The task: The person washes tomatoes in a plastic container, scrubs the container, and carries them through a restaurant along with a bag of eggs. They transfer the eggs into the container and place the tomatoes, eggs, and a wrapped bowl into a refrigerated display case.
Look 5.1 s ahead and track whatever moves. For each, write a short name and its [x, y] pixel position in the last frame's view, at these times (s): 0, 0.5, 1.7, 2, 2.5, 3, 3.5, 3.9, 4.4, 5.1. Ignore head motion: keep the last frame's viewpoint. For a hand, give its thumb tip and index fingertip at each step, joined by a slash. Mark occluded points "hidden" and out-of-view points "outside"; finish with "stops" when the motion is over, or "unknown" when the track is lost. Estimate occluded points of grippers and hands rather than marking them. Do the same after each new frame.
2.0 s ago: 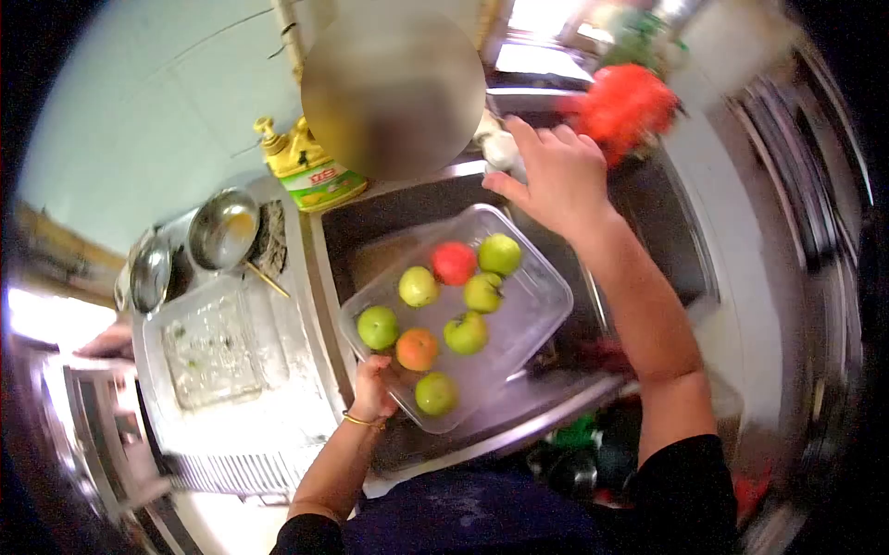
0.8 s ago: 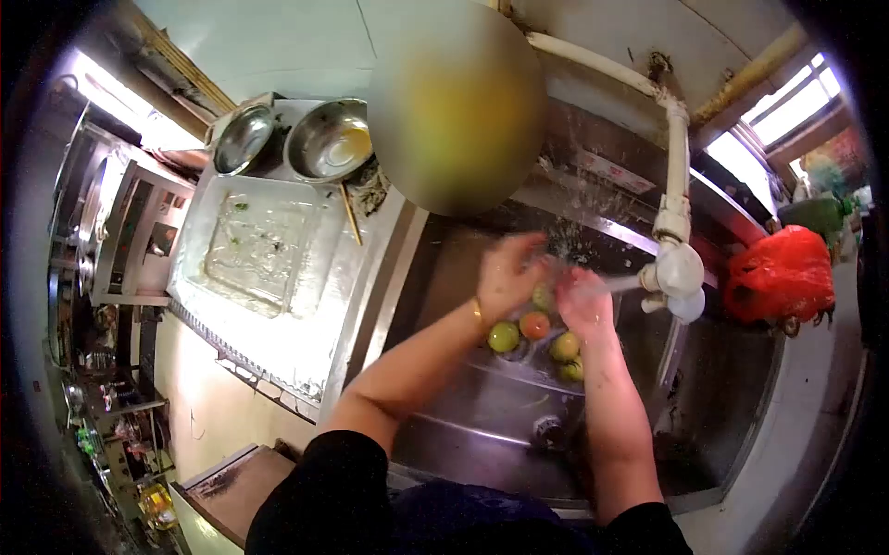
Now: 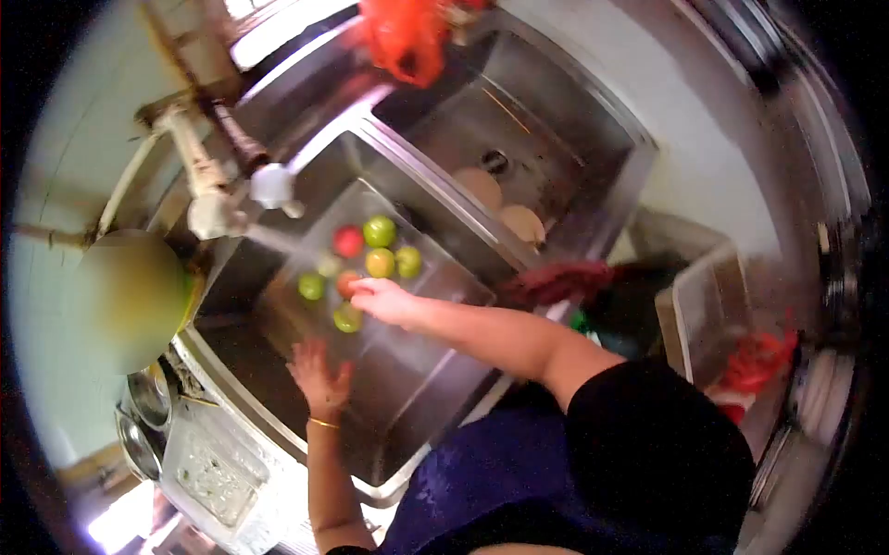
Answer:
red tomato: [347, 241] [347, 241] [347, 241] [347, 241] [347, 241] [347, 241] [347, 241] [347, 241] [353, 276] [314, 265]
yellow-green tomato: [379, 262] [379, 262] [379, 262] [379, 262] hidden hidden hidden hidden hidden [328, 282]
pale yellowish tomato: [328, 264] [328, 264] [328, 264] [328, 264] [328, 264] [328, 264] [328, 264] [328, 264] [338, 287] hidden
small grey dishcloth: hidden hidden [564, 140] [521, 103] [293, 268] [292, 260] [297, 284] hidden hidden [327, 316]
left hand: [345, 366]/[321, 341] [392, 402]/[381, 379] [414, 326]/[394, 308] [420, 350]/[403, 335] [291, 248]/[303, 234] [302, 246]/[308, 237] [287, 268]/[311, 243] [370, 255]/[344, 248] [354, 299]/[324, 290] [305, 290]/[325, 282]
right hand: [353, 301]/[348, 291] [564, 302]/[560, 291] [586, 132]/[578, 126] [609, 148]/[565, 108] [341, 233]/[335, 236] [306, 259]/[303, 251] [307, 273]/[302, 264] [343, 221]/[350, 236] [369, 298]/[364, 260] [334, 279]/[333, 268]

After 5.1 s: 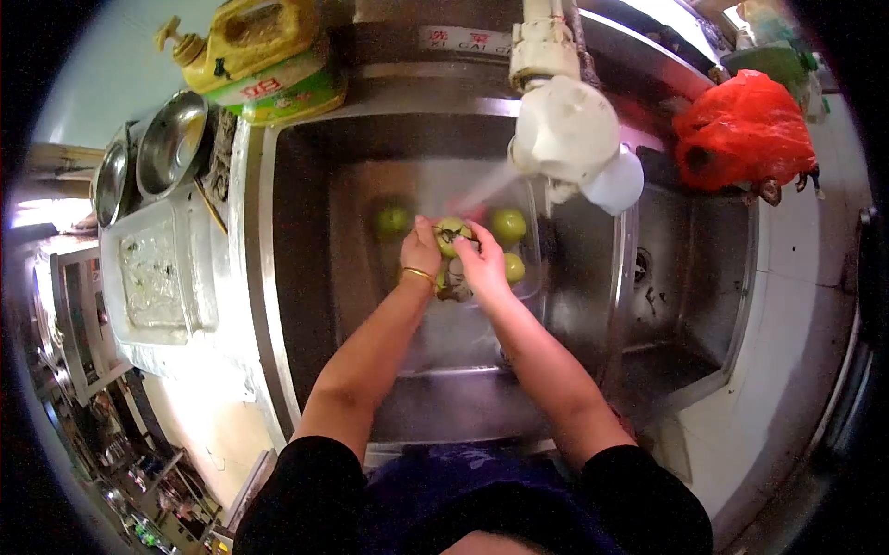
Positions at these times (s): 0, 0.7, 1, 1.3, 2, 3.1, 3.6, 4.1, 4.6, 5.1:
clear plastic container: [458, 254] [458, 254] [458, 254] [452, 247] [444, 234] [457, 237] [448, 234] [458, 238] [457, 238] [467, 239]
red tomato: [463, 210] [463, 210] [463, 210] [465, 209] [470, 193] [470, 193] [458, 184] [471, 196] [474, 195] [493, 197]
orange tomato: hidden hidden hidden [435, 250] [408, 242] [408, 242] [401, 229] [392, 229] [388, 226] [391, 240]
large green tomato: [508, 226] [508, 226] [508, 226] [504, 226] [504, 215] [504, 215] [493, 184] [499, 205] [492, 201] [505, 214]
yellow-green tomato with stem: [511, 268] [506, 269] [504, 270] [502, 271] [513, 253] [513, 253] [473, 230] [475, 246] [482, 253] [488, 260]
yellow-green tomato: [453, 236] [443, 259] [431, 264] [450, 281] [420, 274] [420, 274] [420, 267] [413, 259] [434, 268] [451, 277]
green tomato: hidden hidden hidden [414, 287] [392, 277] [392, 277] [393, 278] [393, 277] [401, 279] [407, 274]
green tomato: [392, 221] [392, 221] [392, 221] [382, 220] [386, 212] [386, 212] [382, 209] [389, 209] [408, 229] [425, 247]
pale yellowish tomato: hidden hidden hidden [397, 255] [391, 246] [391, 246] [397, 247] [384, 247] [369, 255] [415, 282]
small grey dishcloth: [456, 284] [456, 284] [456, 284] [522, 248] [444, 267] [452, 299] [504, 219] [406, 300] [346, 203] [371, 219]
left hand: [422, 216]/[441, 224] [462, 275]/[444, 224] [440, 278]/[423, 233] [384, 268]/[375, 243] [368, 268]/[371, 272] [370, 261]/[376, 265] [373, 264]/[372, 269] [378, 263]/[378, 269] [369, 265]/[374, 266] [382, 267]/[386, 267]
right hand: [460, 238]/[465, 224] [466, 260]/[467, 234] [464, 265]/[471, 243] [508, 247]/[531, 228] [467, 270]/[454, 255] [454, 304]/[445, 294] [508, 225]/[505, 217] [427, 296]/[431, 287] [382, 223]/[372, 208] [417, 223]/[409, 219]

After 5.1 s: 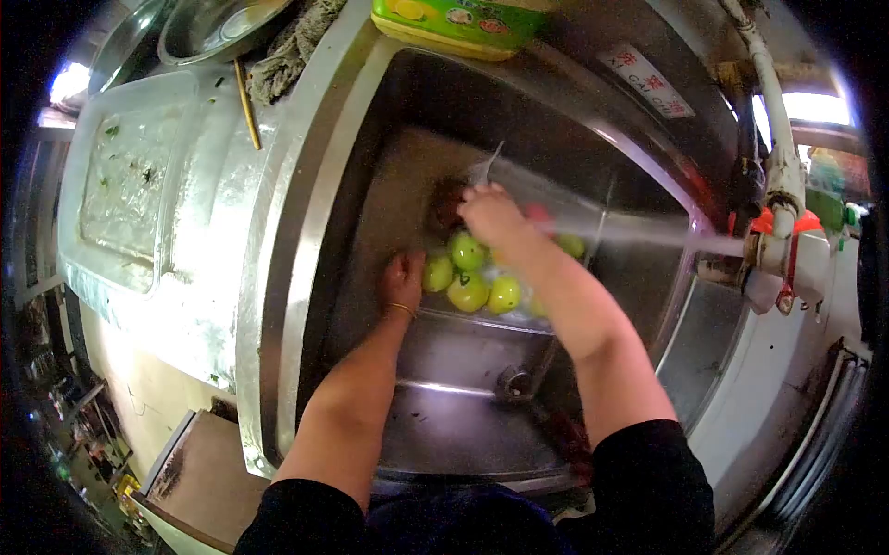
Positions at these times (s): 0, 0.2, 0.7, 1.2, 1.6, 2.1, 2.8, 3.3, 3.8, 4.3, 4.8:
red tomato: [536, 218] [531, 231] [516, 265] [520, 261] [529, 241] [552, 236] [545, 241] [539, 244] [531, 249] stops
orange tomato: [501, 244] [504, 253] [487, 256] [490, 254] [492, 251] [459, 193] stops
large green tomato: [568, 246] [568, 249] [568, 260] [567, 273] [522, 270] [527, 209] [527, 209] [527, 209] [484, 223] [495, 217] [492, 215]
yellow-green tomato with stem: [541, 288] [546, 292] [533, 304] [537, 302] [527, 322] [542, 289] stops
green tomato: [467, 250] [466, 249] [454, 238] [447, 240] stops
pale yellowish tomato: [468, 290] [471, 288] [468, 290] [474, 291] [467, 294] [485, 269] stops
small grey dishcloth: [451, 203] [516, 218] [524, 237] [583, 213] hidden hidden hidden hidden [503, 201] [515, 195] [483, 225]
right hand: [475, 222]/[465, 214] [514, 225]/[504, 212] [512, 236]/[515, 232] [546, 233]/[542, 222] [515, 281]/[515, 269] [535, 268]/[535, 263] [535, 226]/[531, 204] [551, 234]/[563, 227] [471, 231]/[499, 195] [508, 200]/[514, 186] [517, 221]/[519, 201]

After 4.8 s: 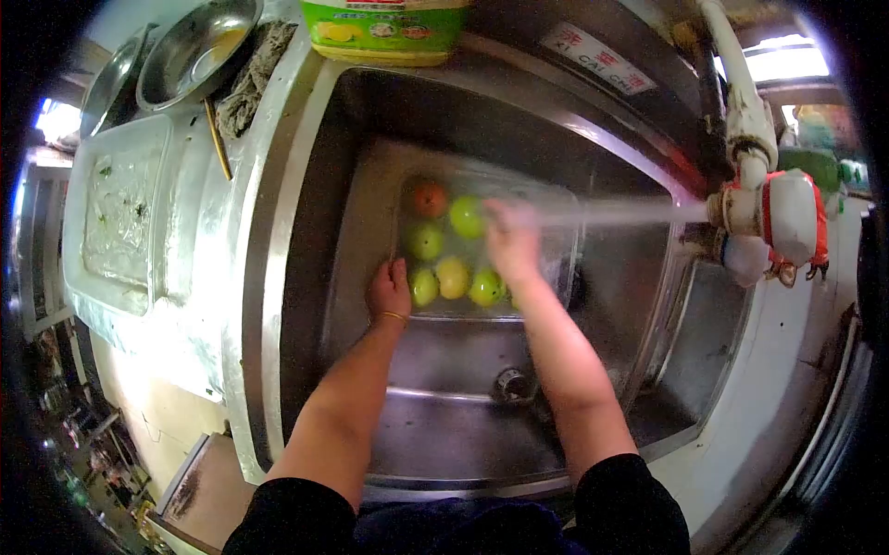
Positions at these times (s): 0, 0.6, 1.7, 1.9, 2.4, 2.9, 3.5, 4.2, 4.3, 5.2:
clear plastic container: [485, 250] [489, 248] [488, 250] [489, 253] [487, 252] [492, 253] [479, 246] [505, 249] [505, 249] [476, 262]
red tomato: [511, 249] [511, 249] [511, 249] [511, 249] [511, 249] [511, 249] [511, 249] [505, 236] [503, 238] [479, 261]
orange tomato: [428, 200] [428, 200] [428, 200] [428, 200] [428, 200] [428, 200] [428, 200] [428, 192] [430, 195] [396, 223]
large green tomato: [468, 216] [468, 216] [468, 216] [468, 216] [468, 216] [468, 216] [468, 216] [468, 216] [468, 216] [437, 224]
yellow-green tomato with stem: [528, 289] [528, 289] [528, 289] [528, 289] [528, 289] [528, 289] hidden hidden hidden [513, 276]
yellow-green tomato: [486, 287] [486, 287] [486, 287] [486, 287] [486, 287] [486, 287] [486, 287] hidden hidden [467, 311]
green tomato: [424, 286] [424, 286] [424, 286] [424, 286] [424, 286] [424, 286] [424, 286] [424, 286] [424, 286] [416, 320]
green tomato: [426, 241] [426, 241] [426, 241] [426, 241] [426, 241] [426, 241] [426, 241] hidden hidden [407, 269]
pale yellowish tomato: [451, 277] [451, 277] [451, 277] [451, 277] [451, 277] [451, 277] [451, 277] [451, 277] [451, 277] [436, 292]
small grey dishcloth: [459, 230] [421, 272] [675, 258] [772, 254] [760, 328] [618, 420] [623, 428] stops
white faucet knob: [792, 216] [792, 216] [782, 222] [748, 222] hidden hidden hidden [782, 219] stops
left hand: [402, 259]/[397, 266] [387, 259]/[389, 265] [399, 265]/[388, 262] [401, 265]/[391, 263] [399, 266]/[387, 266] [403, 260]/[390, 258] [394, 256]/[381, 252] [470, 258]/[462, 197] [468, 263]/[470, 205] [397, 295]/[392, 297]
right hand: [490, 222]/[490, 202] [417, 296]/[410, 281] [793, 241]/[796, 216] [753, 259]/[763, 247] [742, 326]/[787, 305] [611, 428]/[641, 403] [500, 263]/[532, 233] [492, 274]/[516, 240] [495, 272]/[519, 242] [471, 271]/[489, 225]

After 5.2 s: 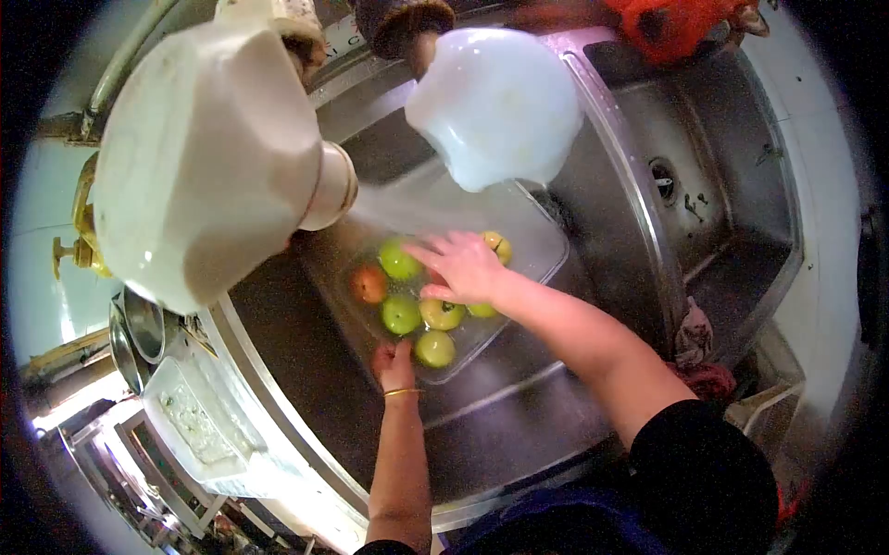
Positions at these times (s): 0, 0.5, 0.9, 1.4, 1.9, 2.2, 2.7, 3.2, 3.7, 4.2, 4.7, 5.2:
clear plastic container: [442, 271] [441, 309] [439, 321] [446, 319] [426, 360] [392, 397] [464, 487] [540, 482] [488, 481] [436, 517] [375, 542] [288, 506]
red tomato: [436, 273] [433, 302] [435, 316] [450, 301] [425, 328] [390, 362] [445, 431] [536, 422] [465, 441] [416, 479] [347, 512] [245, 476]
orange tomato: [368, 284] [351, 320] [354, 340] [373, 346] [350, 403] [320, 463] outside outside [384, 533] [367, 550] outside [322, 546]
large green tomato: [400, 258] [388, 287] [389, 302] [401, 308] [372, 346] [327, 386] [353, 466] [439, 464] [394, 464] [337, 493] [284, 516] [229, 495]
yellow-green tomato with stem: [495, 248] [496, 278] [493, 287] [480, 272] [463, 297] [434, 325] [507, 379] [596, 364] [544, 383] [467, 440] [383, 485] [301, 467]
yellow-green tomato: [482, 305] [483, 338] [487, 346] hidden hidden hidden hidden hidden [517, 501] [484, 494] [448, 524] [341, 485]
green tomato: [435, 348] [431, 389] [439, 401] [457, 389] [462, 423] [448, 469] [514, 533] [565, 518] [520, 528] [478, 533] [451, 552] [388, 515]
green tomato: [400, 314] [387, 354] [392, 369] [411, 370] [403, 422] [385, 478] [444, 554] outside [440, 538] outside outside [380, 547]
pale yellowish tomato: [442, 311] [435, 347] [439, 359] [448, 346] [433, 383] [402, 425] [456, 494] [518, 498] [461, 490] [416, 517] [375, 539] [304, 507]
small grey dishcloth: [693, 333] [693, 333] [693, 333] [693, 333] [693, 333] [693, 333] [693, 333] [693, 333] [693, 333] [693, 333] [699, 324] outside
left hand: [404, 341]/[400, 346] [399, 388]/[387, 378] [404, 396]/[384, 365] [411, 404]/[396, 376] [422, 454]/[385, 420] [409, 510]/[346, 476] outside outside outside/[435, 545] outside outside outside
right hand: [428, 292]/[410, 245] [429, 327]/[404, 273] [429, 338]/[404, 287] [444, 325]/[457, 271] [422, 369]/[436, 293] [388, 414]/[404, 319] [445, 492]/[468, 386] [552, 513]/[621, 397] [483, 541]/[505, 475] outside [728, 293]/[715, 278] outside

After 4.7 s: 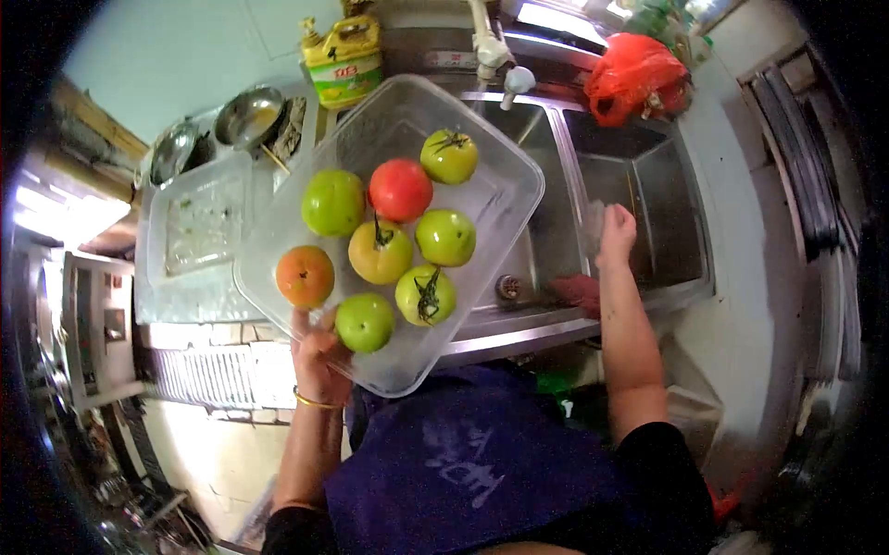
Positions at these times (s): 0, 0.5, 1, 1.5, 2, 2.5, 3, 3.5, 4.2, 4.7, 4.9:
clear plastic container: [392, 233] [339, 205] [216, 326] [180, 402] [199, 328] [222, 238] stops
clear plastic container with green scraps: [199, 222] [199, 222] [199, 222] [200, 228] [282, 200] [470, 170] [460, 187] [482, 177] [473, 180] stops
red tomato: [400, 190] [350, 156] [199, 294] [167, 387] [187, 312] [203, 231] stops
orange tomato: [304, 276] [305, 283] [208, 391] [201, 457] [201, 385] [232, 287] stops
large green tomato: [333, 203] [285, 191] [178, 336] [168, 422] [176, 346] [200, 272] stops
yellow-green tomato with stem: [449, 155] [428, 134] [233, 224] [142, 367] [165, 287] [175, 231] stops
yellow-green tomato: [444, 237] [406, 184] [242, 297] [194, 381] [216, 309] [227, 207] stops
green tomato: [425, 296] [401, 243] [252, 341] [212, 411] [228, 341] [242, 229] stops
green tomato: [364, 322] [363, 293] [242, 389] [221, 446] [226, 379] [252, 260] stops
pale yellowish tomato: [381, 251] [344, 216] [212, 338] [188, 417] [201, 344] [221, 249] stops
small grey dishcloth: [596, 226] [431, 240] [311, 301] [261, 241] [408, 247] [550, 269] [568, 206] [451, 161] [489, 164] [454, 184] [498, 209]
left hand: [330, 339]/[315, 286] [321, 317]/[295, 280] [218, 409]/[212, 386] [214, 468]/[214, 449] [214, 394]/[216, 386] [284, 290]/[296, 295] [417, 181]/[410, 157] [461, 164]/[450, 138] [452, 178]/[444, 144] [451, 156]/[444, 133] [453, 157]/[444, 134]
right hand: [610, 205]/[605, 205] [423, 238]/[423, 224] [306, 270]/[311, 261] [239, 222]/[246, 220] [387, 222]/[375, 225] [540, 241]/[530, 237] [561, 181]/[565, 181] [452, 165]/[448, 150] [474, 173]/[481, 162] [453, 195]/[448, 186] [489, 218]/[489, 216]

